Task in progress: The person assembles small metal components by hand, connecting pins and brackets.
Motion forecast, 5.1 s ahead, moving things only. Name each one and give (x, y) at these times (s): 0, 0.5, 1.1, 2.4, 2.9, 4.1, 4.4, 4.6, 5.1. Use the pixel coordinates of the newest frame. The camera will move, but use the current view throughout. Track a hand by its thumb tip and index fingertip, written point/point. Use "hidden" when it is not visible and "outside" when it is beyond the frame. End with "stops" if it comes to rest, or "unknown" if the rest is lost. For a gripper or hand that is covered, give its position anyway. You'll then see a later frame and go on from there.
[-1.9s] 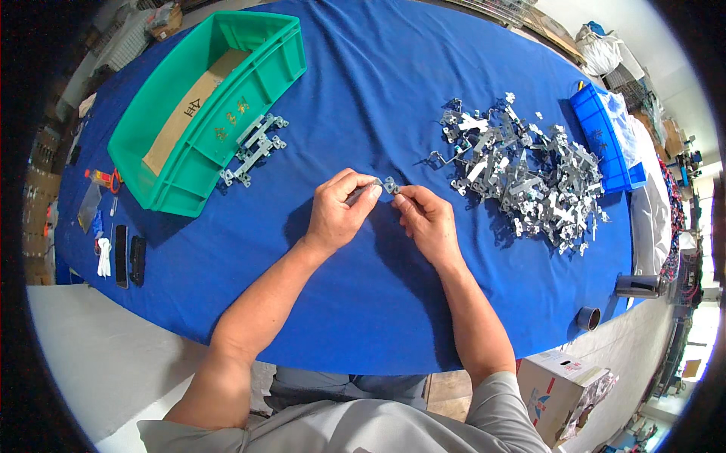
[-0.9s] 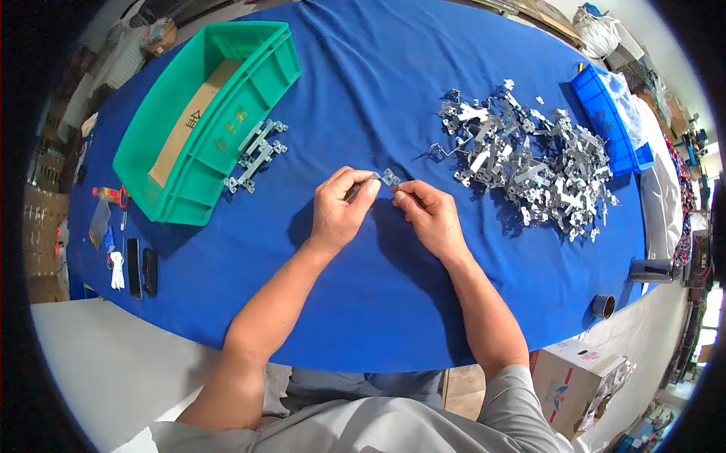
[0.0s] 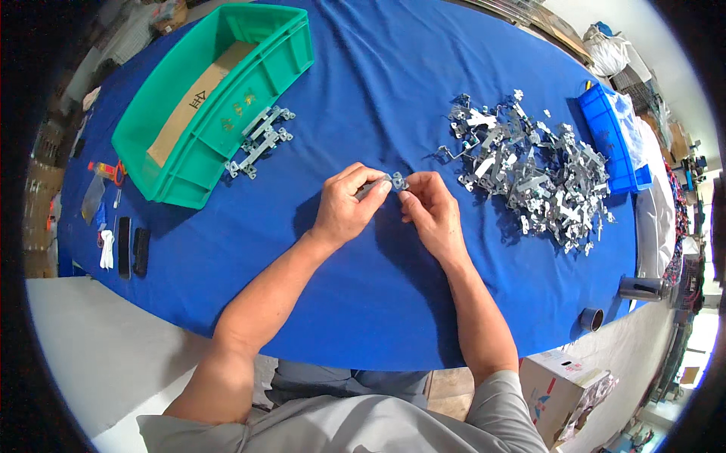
left hand: (386, 183)/(383, 179) (380, 179)/(379, 176) (381, 182)/(381, 180) (373, 164)/(387, 149) (370, 167)/(379, 164) (390, 194)/(387, 187) (390, 192)/(387, 183) (386, 187)/(381, 180) (390, 191)/(387, 183)
right hand: (405, 190)/(403, 185) (417, 180)/(408, 179) (400, 192)/(399, 191) (404, 195)/(397, 196) (403, 189)/(401, 190) (405, 188)/(395, 184) (418, 180)/(409, 177) (403, 191)/(396, 188) (407, 190)/(396, 182)

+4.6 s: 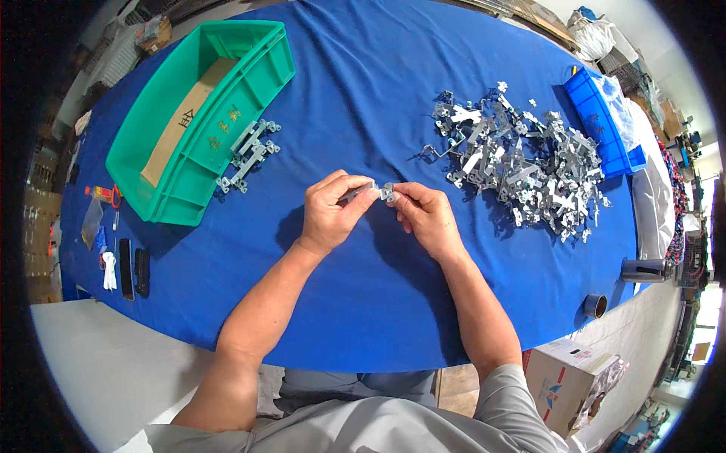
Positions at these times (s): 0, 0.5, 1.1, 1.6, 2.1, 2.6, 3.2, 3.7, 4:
left hand: (375, 191)/(369, 184) (378, 194)/(375, 187) (372, 190)/(369, 181) (379, 195)/(375, 188) (385, 203)/(381, 196) (374, 190)/(370, 183) (381, 198)/(378, 190) (373, 190)/(370, 181) (375, 192)/(371, 183)

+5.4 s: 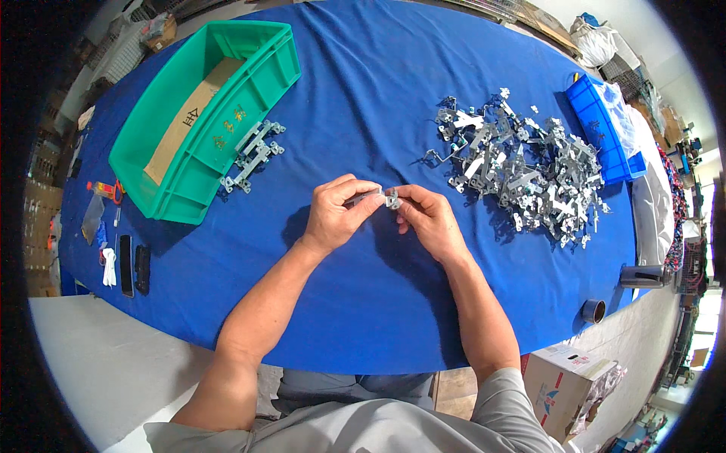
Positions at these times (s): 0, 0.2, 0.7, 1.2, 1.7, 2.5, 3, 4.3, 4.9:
silver metal bracket: (378, 197) (379, 201) (374, 190) (378, 197) (379, 201) (373, 189) (374, 190) (380, 201) (370, 184)
left hand: (380, 197)/(377, 189) (382, 200)/(379, 192) (376, 192)/(373, 186) (381, 197)/(379, 190) (384, 202)/(381, 196) (370, 187)/(368, 181) (374, 188)/(371, 183) (382, 200)/(381, 192) (369, 184)/(366, 180)
right hand: (396, 198)/(388, 196) (400, 195)/(388, 192) (400, 195)/(391, 194) (397, 198)/(388, 194) (411, 185)/(401, 188) (397, 199)/(387, 199) (397, 201)/(388, 201) (400, 199)/(391, 188) (395, 198)/(390, 195)

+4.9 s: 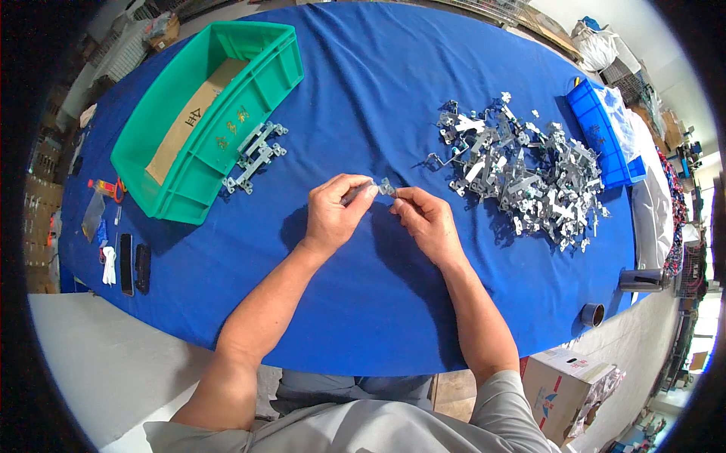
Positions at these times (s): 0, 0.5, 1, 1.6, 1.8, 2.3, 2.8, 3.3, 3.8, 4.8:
left hand: (370, 186)/(368, 182) (376, 193)/(372, 191) (380, 199)/(375, 195) (376, 191)/(373, 189) (376, 192)/(374, 191) (376, 192)/(369, 190) (374, 188)/(368, 189) (374, 191)/(369, 191) (378, 196)/(377, 192) (378, 197)/(374, 193)
right hand: (397, 201)/(391, 197) (395, 205)/(391, 200) (404, 192)/(400, 186) (395, 204)/(393, 199) (393, 203)/(392, 198) (408, 190)/(402, 189) (394, 202)/(392, 201) stops

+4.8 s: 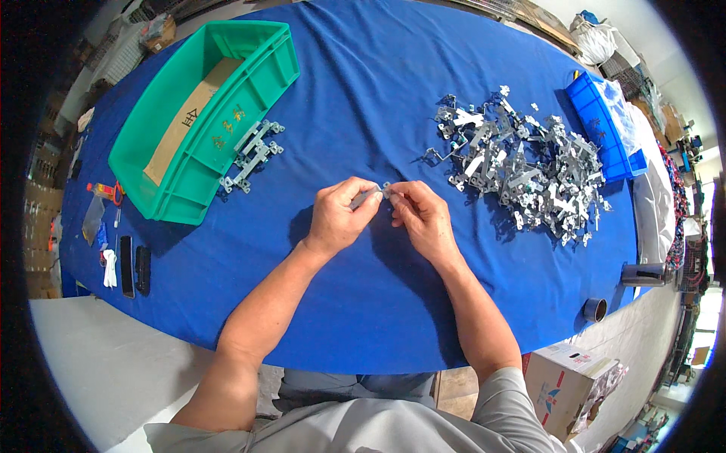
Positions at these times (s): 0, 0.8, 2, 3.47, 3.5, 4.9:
silver metal bracket: (372, 194) (369, 187) hidden (262, 149) stops
left hand: (376, 194)/(372, 190) (371, 187)/(369, 186) (280, 138)/(283, 108) (511, 135)/(527, 108) (510, 135)/(526, 109) (400, 144)/(404, 137)
right hand: (392, 198)/(391, 191) (391, 199)/(391, 192) (380, 190)/(382, 186) (358, 206)/(355, 198) (357, 205)/(354, 199) (361, 202)/(364, 200)

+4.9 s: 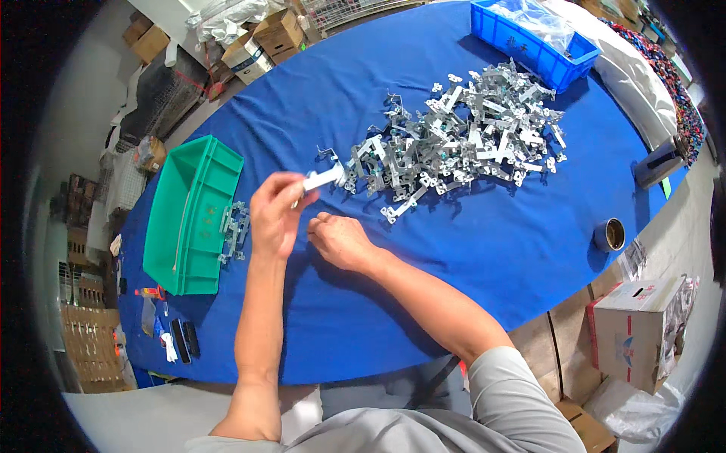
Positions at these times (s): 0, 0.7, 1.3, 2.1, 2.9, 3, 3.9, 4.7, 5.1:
silver metal bracket: (321, 179) (301, 242) (308, 216) (314, 221) (316, 231) stops
thin metal pin: hidden hidden (320, 211) (328, 221) (332, 221) stops
left hand: (294, 185)/(296, 178) (295, 246)/(282, 235) (300, 217)/(307, 207) (304, 221)/(313, 213) (323, 232)/(317, 226) (324, 233)/(318, 227) (320, 230)/(315, 226) stops
right hand: (313, 236)/(318, 233) (320, 219)/(323, 216) (325, 218)/(325, 216) (329, 224)/(331, 224) (330, 218)/(327, 216) (332, 213)/(330, 213) (332, 217)/(328, 215) (336, 223)/(335, 222) (334, 219)/(330, 217)

